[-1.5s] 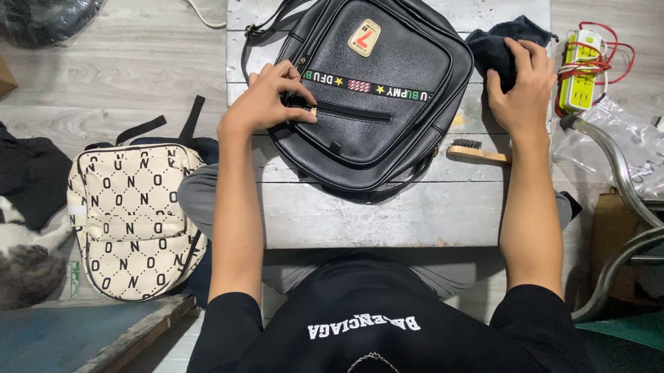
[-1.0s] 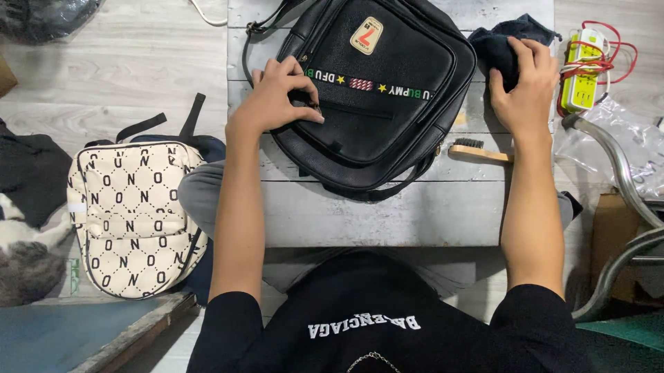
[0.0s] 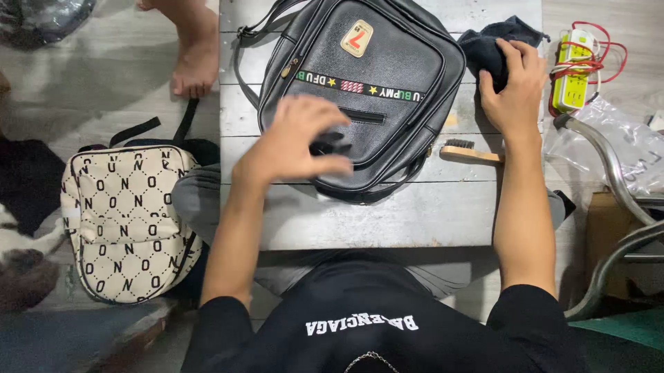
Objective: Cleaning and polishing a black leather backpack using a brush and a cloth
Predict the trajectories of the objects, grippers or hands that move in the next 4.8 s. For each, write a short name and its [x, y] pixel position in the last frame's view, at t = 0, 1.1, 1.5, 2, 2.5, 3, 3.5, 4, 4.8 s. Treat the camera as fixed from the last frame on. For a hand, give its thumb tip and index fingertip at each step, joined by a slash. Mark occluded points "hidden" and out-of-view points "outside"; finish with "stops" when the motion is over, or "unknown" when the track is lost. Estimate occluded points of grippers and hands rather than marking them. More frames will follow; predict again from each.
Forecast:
black leather backpack: [363, 91] [267, 41] [290, 52] [322, 65] [328, 65] [334, 65] [327, 68] [327, 66] [341, 71]
left hand: [350, 169]/[348, 121] [202, 64]/[197, 58] [187, 68]/[206, 55] [251, 125]/[260, 132] [329, 120]/[305, 105] [257, 41]/[249, 45] [226, 57]/[215, 45] [256, 60]/[230, 65] [272, 64]/[245, 62]

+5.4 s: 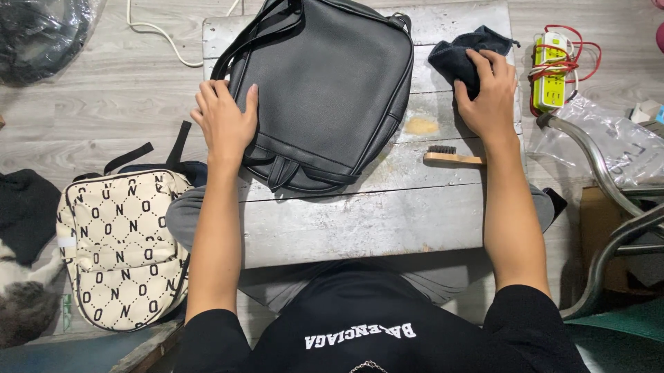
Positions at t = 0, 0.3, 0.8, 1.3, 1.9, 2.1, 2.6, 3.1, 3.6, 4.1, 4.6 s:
wooden-handled brush: [455, 157] [455, 157] [455, 157] [455, 157] [455, 157] [455, 157] [455, 157] [455, 157] [458, 158] [430, 141] [378, 148]
right hand: [460, 82]/[468, 52] [460, 82]/[468, 52] [460, 82]/[467, 52] [460, 81]/[468, 52] [459, 82]/[468, 52] [460, 82]/[468, 52] [460, 82]/[469, 52] [450, 126]/[471, 98] [463, 174]/[467, 161] [437, 145]/[434, 139] [375, 163]/[376, 142]

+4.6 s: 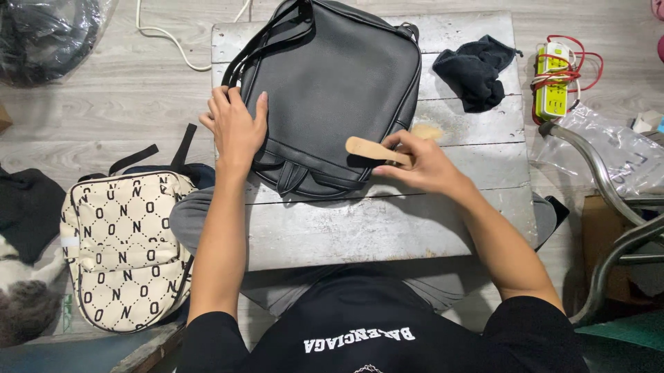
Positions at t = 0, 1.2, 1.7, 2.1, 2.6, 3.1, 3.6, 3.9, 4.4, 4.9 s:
black leather backpack: [328, 97] [349, 107] [348, 108] [348, 107] [347, 108] [358, 110] stops
wooden-handled brush: [382, 153] [375, 144] [371, 151] [347, 154] [339, 108] [337, 118] stops
left hand: [263, 95]/[239, 93] [260, 89]/[255, 93] [263, 75]/[260, 63] [261, 74]/[264, 64] [261, 77]/[264, 67] [278, 73]/[282, 65] stops
right hand: [379, 168]/[381, 148] [376, 151]/[366, 135] [369, 158]/[359, 137] [346, 159]/[334, 139] [352, 124]/[350, 84] [561, 255]/[569, 254] [547, 250]/[547, 253] [544, 231]/[548, 246] [547, 229]/[554, 248] [557, 225]/[561, 237]

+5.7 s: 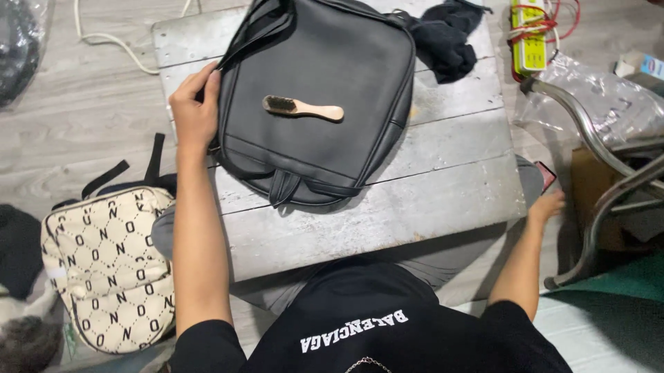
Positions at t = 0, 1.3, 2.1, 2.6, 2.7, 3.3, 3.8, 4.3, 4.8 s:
wooden-handled brush: [303, 108] [285, 106] [285, 82] [289, 140] [315, 60] [321, 81] [317, 162] [355, 146] [418, 73]
left hand: [215, 73]/[218, 63] [208, 78]/[223, 70] [214, 72]/[221, 46] [232, 73]/[225, 49] [238, 75]/[225, 49] stops
right hand: [552, 201]/[554, 191] [285, 111]/[264, 82] [296, 101]/[277, 77] [303, 132]/[282, 122] [324, 75]/[311, 53] [331, 101]/[311, 81] [329, 158]/[306, 140] [371, 151]/[358, 140] [415, 100]/[405, 84]

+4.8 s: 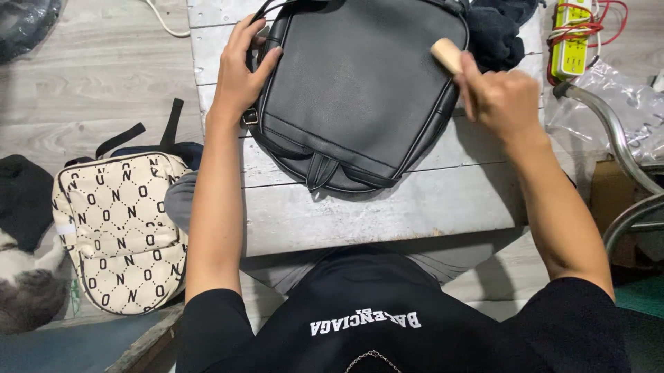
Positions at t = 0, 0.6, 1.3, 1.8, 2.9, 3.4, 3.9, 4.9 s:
wooden-handled brush: [456, 64] [376, 115] [327, 11] [311, 62] [381, 157] [296, 131] [402, 165] [333, 51]
left hand: [278, 51]/[267, 22] [276, 52]/[265, 25] [256, 49]/[275, 22] [239, 41]/[252, 22] [276, 52]/[264, 27] [274, 50]/[266, 29] [274, 51]/[265, 26] [274, 52]/[264, 24]
right hand: [455, 93]/[448, 74] [398, 113]/[385, 95] [347, 20]/outside [325, 81]/[322, 70] [395, 167]/[377, 142] [319, 138]/[295, 120] [420, 166]/[401, 148] [346, 56]/[335, 31]

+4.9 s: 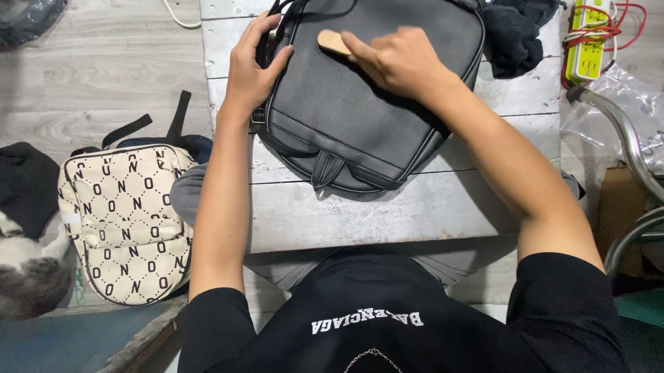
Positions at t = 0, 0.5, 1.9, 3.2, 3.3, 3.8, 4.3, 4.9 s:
wooden-handled brush: [348, 48] hidden [389, 48] [399, 137] [382, 167] [337, 85] [334, 109] [329, 137]
left hand: [289, 47]/[280, 17] [267, 37]/[278, 18] [283, 45]/[278, 20] [282, 44]/[279, 21] [283, 45]/[280, 22] [282, 45]/[280, 21] [261, 41]/[277, 19] [283, 44]/[278, 20]

